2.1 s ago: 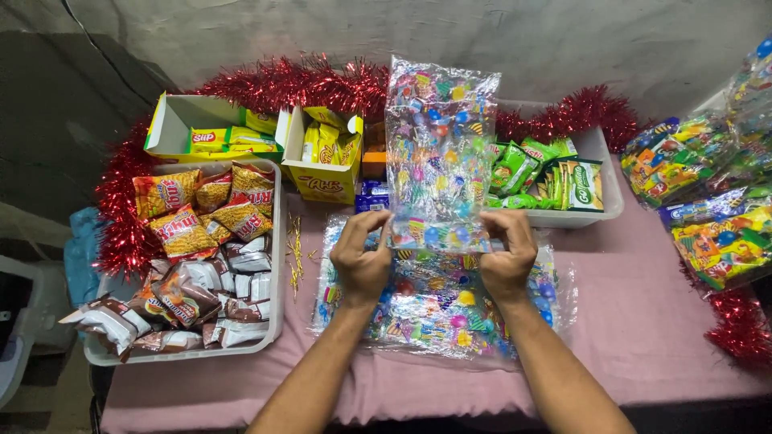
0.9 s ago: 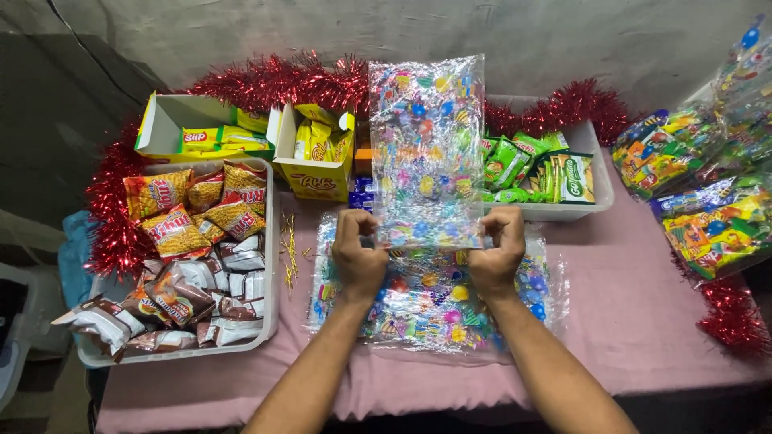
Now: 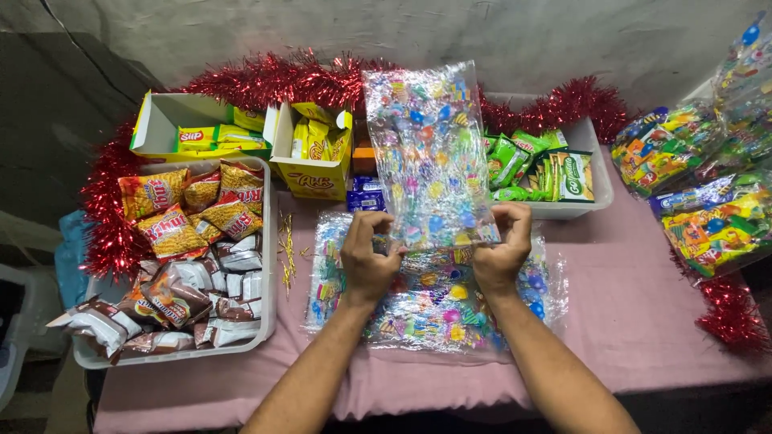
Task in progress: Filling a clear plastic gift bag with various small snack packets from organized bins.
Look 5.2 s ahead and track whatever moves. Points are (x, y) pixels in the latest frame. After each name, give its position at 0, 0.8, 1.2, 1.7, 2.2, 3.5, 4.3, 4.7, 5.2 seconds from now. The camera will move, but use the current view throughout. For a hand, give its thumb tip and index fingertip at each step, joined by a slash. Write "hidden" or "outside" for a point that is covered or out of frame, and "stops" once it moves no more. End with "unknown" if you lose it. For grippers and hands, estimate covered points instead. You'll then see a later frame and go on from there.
left hand: (402, 234)/(390, 221) (377, 223)/(375, 234) (382, 224)/(383, 227) (385, 226)/(388, 218) (374, 224)/(374, 229) (382, 230)/(383, 228) (383, 223)/(388, 215) (379, 230)/(380, 224) (379, 224)/(380, 223)
right hand: (480, 215)/(492, 212) (489, 215)/(497, 224) (489, 219)/(482, 217) (485, 221)/(495, 209) (481, 216)/(492, 227) (475, 219)/(488, 227) (488, 216)/(478, 219) (482, 214)/(492, 220) (488, 220)/(490, 226)

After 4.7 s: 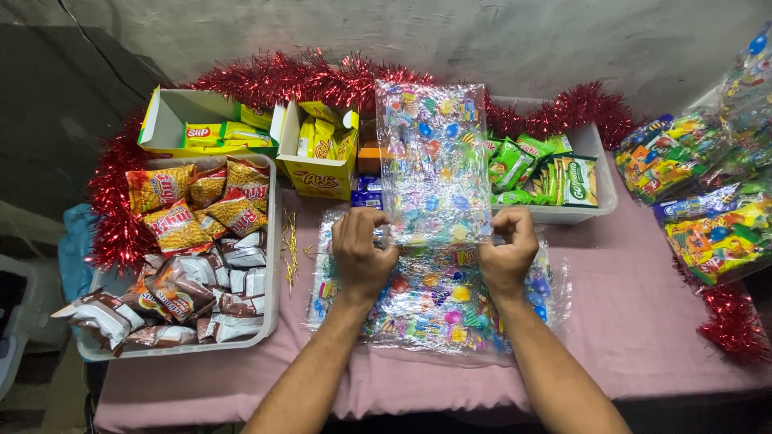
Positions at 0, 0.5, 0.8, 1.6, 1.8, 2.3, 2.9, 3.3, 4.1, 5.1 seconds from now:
left hand: (383, 229)/(385, 223) (383, 224)/(385, 223) (389, 226)/(395, 219) (373, 228)/(380, 223) (382, 224)/(386, 219) (387, 226)/(396, 213) (378, 237)/(389, 229) (381, 231)/(387, 227) (392, 244)/(396, 225) (372, 229)/(375, 223)
right hand: (486, 216)/(496, 222) (492, 223)/(494, 228) (489, 219)/(485, 221) (488, 219)/(494, 230) (489, 219)/(487, 226) (495, 221)/(481, 210) (498, 221)/(499, 227) (490, 215)/(490, 217) (485, 219)/(493, 204) (480, 215)/(488, 210)

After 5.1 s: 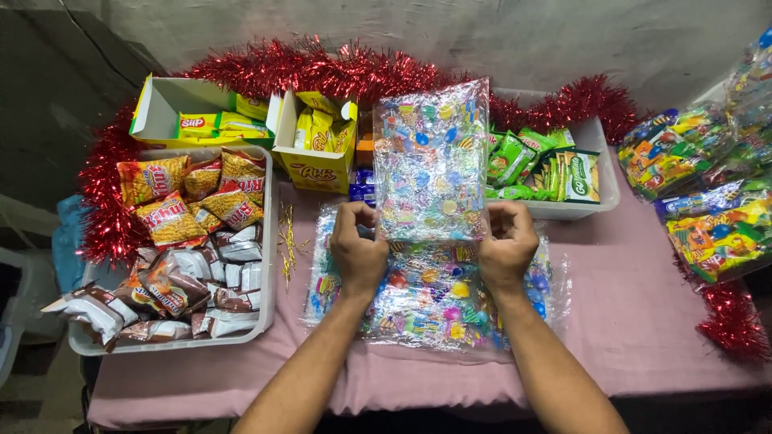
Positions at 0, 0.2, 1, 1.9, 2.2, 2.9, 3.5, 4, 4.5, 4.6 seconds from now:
left hand: (371, 223)/(374, 217) (380, 222)/(384, 216) (380, 225)/(377, 210) (385, 216)/(388, 209) (384, 219)/(385, 217) (384, 213)/(386, 206) (375, 230)/(382, 223) (385, 219)/(387, 212) (381, 222)/(388, 206) (383, 227)/(391, 211)
right hand: (480, 209)/(489, 205) (483, 209)/(483, 211) (492, 208)/(498, 220) (485, 212)/(478, 210) (476, 214)/(485, 216) (492, 218)/(479, 213) (485, 211)/(495, 226) (480, 208)/(486, 220) (491, 214)/(484, 207) (488, 215)/(487, 213)

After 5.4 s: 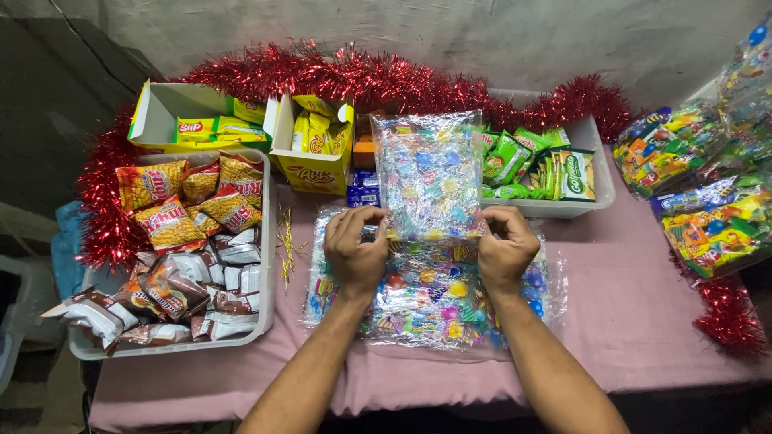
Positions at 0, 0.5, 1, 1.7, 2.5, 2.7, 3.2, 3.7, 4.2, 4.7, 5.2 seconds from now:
left hand: (381, 221)/(385, 215) (381, 223)/(389, 206) (374, 229)/(378, 223) (382, 222)/(388, 211) (379, 223)/(384, 218) (383, 221)/(389, 214) (388, 231)/(382, 217) (373, 231)/(379, 225) (414, 241)/(379, 228) (378, 238)/(379, 233) (379, 230)/(376, 226)
right hand: (477, 216)/(480, 218) (490, 222)/(475, 207) (479, 210)/(491, 217) (487, 218)/(478, 211) (482, 211)/(487, 216) (485, 213)/(484, 211) (484, 215)/(484, 212) (482, 213)/(485, 215) (483, 207)/(494, 215) (499, 212)/(496, 214) (490, 218)/(492, 210)

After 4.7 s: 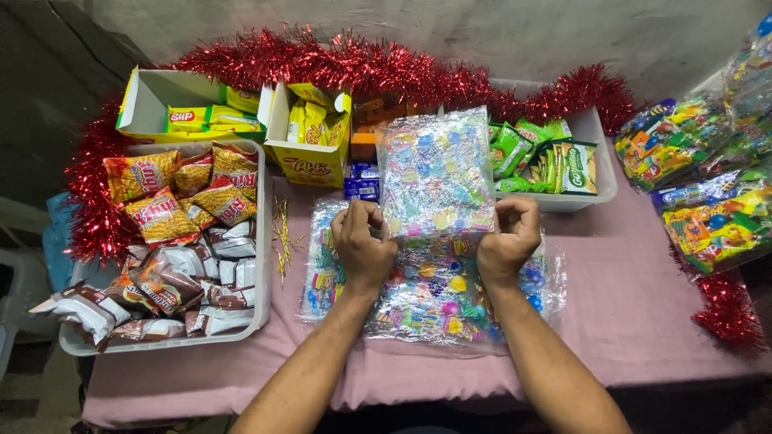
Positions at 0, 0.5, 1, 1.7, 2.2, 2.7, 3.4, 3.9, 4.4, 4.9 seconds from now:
clear balloon-print gift bag: (437, 174) (436, 173) (439, 176) (430, 193) (398, 201) (323, 240) (320, 262) (307, 267) stops
brown and white snack packet: (168, 285) (168, 285) (168, 285) (168, 285) (168, 285) (168, 285) (168, 285) (173, 260) (230, 234) (268, 248)
left hand: (377, 231)/(377, 226) (377, 223)/(375, 219) (388, 216)/(382, 215) (397, 238)/(411, 257) (335, 202)/(367, 186) (263, 236)/(303, 205) (166, 274)/(176, 230) (181, 268)/(177, 228) (255, 215)/(232, 179) (271, 230)/(265, 208)
right hand: (500, 205)/(497, 208) (490, 212)/(493, 203) (487, 204)/(487, 211) (496, 203)/(495, 197) (428, 235)/(450, 182) (368, 235)/(367, 225) (354, 247)/(351, 245) (338, 249)/(332, 247) (329, 243)/(322, 239) (324, 237)/(319, 236)

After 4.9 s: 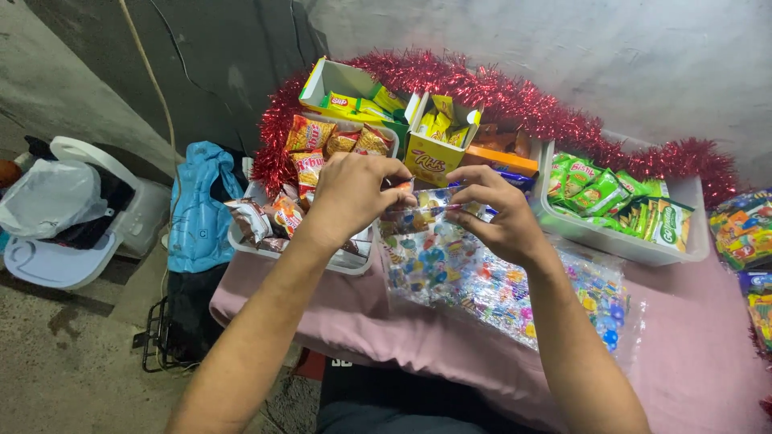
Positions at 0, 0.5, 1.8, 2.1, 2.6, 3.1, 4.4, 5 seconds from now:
clear balloon-print gift bag: (432, 235) (432, 239) (456, 187) (454, 193) (442, 204) (440, 212) (446, 225) (449, 226)
brown and white snack packet: (407, 207) (414, 227) (423, 215) (424, 218) (425, 225) (425, 229) hidden hidden
orange and red snack packet: (360, 173) (360, 173) (360, 173) (360, 173) (360, 173) (364, 169) (464, 180) (458, 206)
left hand: (409, 196)/(410, 178) (414, 203)/(408, 193) (441, 237)/(422, 170) (439, 237)/(423, 186) (363, 181)/(382, 171) (373, 172)/(374, 172) (452, 182)/(450, 175) (453, 192)/(454, 197)
right hand: (449, 213)/(446, 210) (452, 207)/(451, 204) (500, 181)/(504, 176) (500, 184)/(505, 182) (480, 200)/(483, 198) (475, 206)/(476, 201) (480, 198)/(479, 191) (479, 196)/(487, 194)

